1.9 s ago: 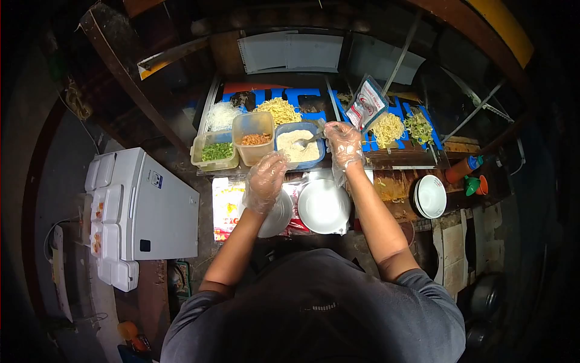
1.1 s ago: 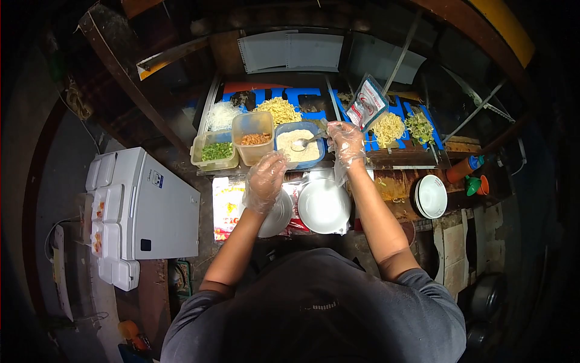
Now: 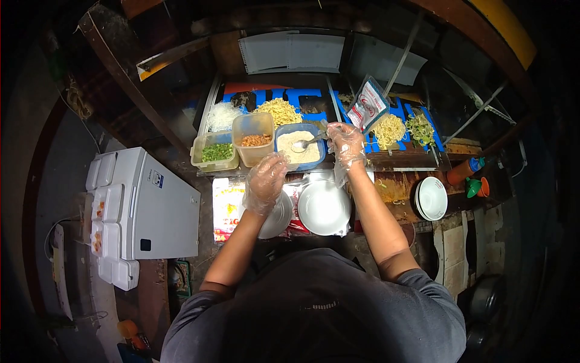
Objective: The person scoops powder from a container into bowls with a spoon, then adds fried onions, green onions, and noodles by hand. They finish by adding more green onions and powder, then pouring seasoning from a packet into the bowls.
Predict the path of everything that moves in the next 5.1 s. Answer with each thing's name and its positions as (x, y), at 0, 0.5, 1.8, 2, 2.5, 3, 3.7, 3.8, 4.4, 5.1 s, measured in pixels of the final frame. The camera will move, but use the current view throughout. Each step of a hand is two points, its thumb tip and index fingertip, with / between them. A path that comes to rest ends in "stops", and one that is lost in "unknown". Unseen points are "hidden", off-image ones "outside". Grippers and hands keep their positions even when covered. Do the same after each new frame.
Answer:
metal spoon: (309, 142) (309, 141) (309, 140) (309, 141) (311, 141) (316, 152) (277, 206) (272, 208) (271, 204) (269, 202)
left hand: (284, 169)/(287, 162) (285, 168)/(287, 161) (287, 168)/(289, 162) (287, 168)/(289, 163) (286, 167)/(288, 161) (289, 176)/(289, 166) (246, 215)/(242, 205) (245, 215)/(243, 205) (246, 209)/(245, 200) (247, 206)/(246, 197)
right hand: (328, 127)/(328, 129) (327, 126)/(327, 126) (326, 126)/(326, 126) (327, 126)/(327, 125) (331, 127)/(330, 126) (337, 137)/(336, 135) (295, 193)/(294, 190) (289, 196)/(289, 195) (286, 200)/(285, 197) (283, 198)/(281, 195)

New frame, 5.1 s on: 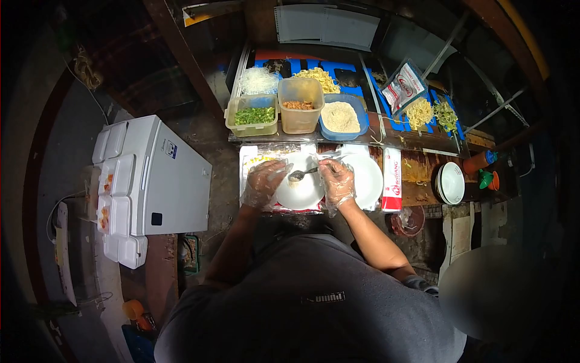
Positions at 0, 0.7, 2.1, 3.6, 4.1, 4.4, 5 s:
metal spoon: (306, 172) (310, 172) (359, 114) (354, 116) stops
left hand: (283, 175)/(283, 165) (283, 174)/(283, 166) (330, 139)/(332, 129) (325, 142)/(329, 139) (325, 141)/(330, 137) (326, 143)/(329, 130) (325, 143)/(328, 131)
right hand: (321, 168)/(319, 165) (324, 169)/(322, 166) (376, 108)/(375, 106) (374, 112)/(373, 110) stops

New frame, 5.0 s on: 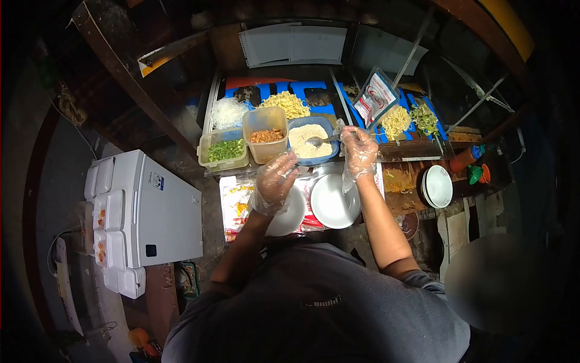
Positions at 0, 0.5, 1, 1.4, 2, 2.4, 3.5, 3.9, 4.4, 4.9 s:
metal spoon: (324, 141) (324, 140) (321, 142) (323, 139) (313, 165) (289, 198) (292, 200) (315, 178) (328, 140) (323, 140)
left hand: (294, 171)/(296, 159) (294, 171)/(296, 161) (294, 173)/(295, 161) (292, 172)/(292, 160) (270, 182)/(269, 170) (251, 200)/(251, 190) (253, 198)/(254, 190) (265, 189)/(262, 176) (296, 171)/(293, 158) (283, 169)/(284, 157)
right hand: (343, 134)/(343, 131) (346, 133)/(345, 131) (340, 134)/(340, 131) (347, 130)/(346, 128) (341, 155)/(341, 150) (306, 191)/(306, 188) (308, 194)/(307, 191) (343, 177)/(344, 172) (351, 134)/(351, 134) (341, 135)/(344, 133)

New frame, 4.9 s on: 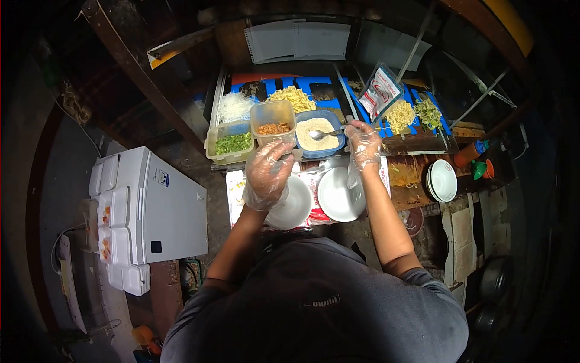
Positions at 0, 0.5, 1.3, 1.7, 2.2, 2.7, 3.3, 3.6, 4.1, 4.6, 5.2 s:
pinch of fried onions: hidden hidden hidden hidden hidden hidden hidden hidden hidden (267, 117) (279, 182)
left hand: (292, 160)/(292, 148) (259, 142)/(261, 129) unknown
right hand: (347, 128)/(350, 126) (356, 119)/(362, 111) (272, 128)/(272, 119) (268, 130)/(263, 122) (261, 137)/(255, 128) (261, 140)/(257, 135) (262, 141)/(256, 135) (259, 139)/(261, 135) (278, 127)/(272, 124) (275, 127)/(268, 120) (284, 186)/(279, 186)

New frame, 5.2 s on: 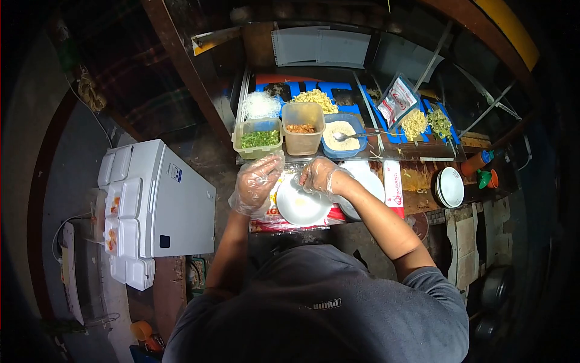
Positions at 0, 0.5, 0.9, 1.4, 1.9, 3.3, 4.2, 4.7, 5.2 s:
pinch of fried onions: (303, 180) (300, 191) (299, 198) stops
left hand: (276, 173)/(279, 162) (287, 183)/(286, 173) (287, 183)/(286, 174) (285, 180)/(284, 172) (285, 177)/(286, 171) (284, 175)/(286, 166) (281, 119)/(282, 108) stops
right hand: (307, 183)/(302, 183) (302, 194)/(302, 191) (306, 193)/(301, 191) (308, 192)/(304, 189) (310, 191)/(303, 188) (304, 187)/(306, 187) (313, 111)/(306, 108) (305, 116)/(297, 116) (304, 114)/(297, 114)

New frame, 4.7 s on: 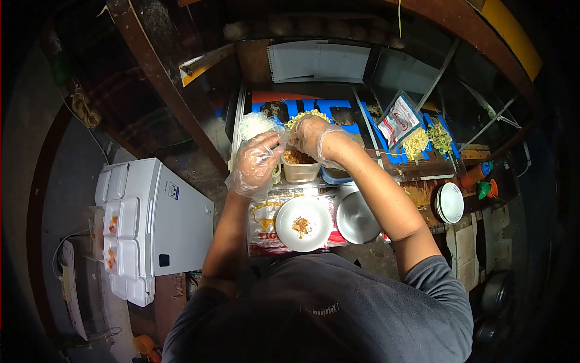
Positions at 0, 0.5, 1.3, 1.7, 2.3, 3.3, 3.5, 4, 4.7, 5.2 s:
plastic tub of chopped green onions: (275, 172) (275, 172) (275, 172) (275, 172) (246, 182) (251, 180) (250, 181) (251, 175) (256, 169) (256, 169)
pinch of chopped green onions: hidden hidden hidden hidden hidden hidden hidden hidden (288, 210) (305, 220)
left hand: (281, 150)/(280, 138) (278, 149)/(279, 138) (251, 159)/(253, 148) (242, 176)/(243, 163) (247, 168)/(244, 164) (249, 167)/(246, 162) (244, 166)/(243, 163) (239, 170)/(238, 159) (271, 218)/(273, 211) (292, 224)/(293, 216)
right hand: (304, 144)/(295, 143) (302, 141)/(296, 141) (294, 140)/(291, 133) (261, 175)/(260, 171) (257, 167)/(259, 159) (256, 165)/(260, 157) (254, 161)/(257, 154) (254, 155)/(255, 148) (303, 208)/(297, 201) (313, 214)/(308, 212)

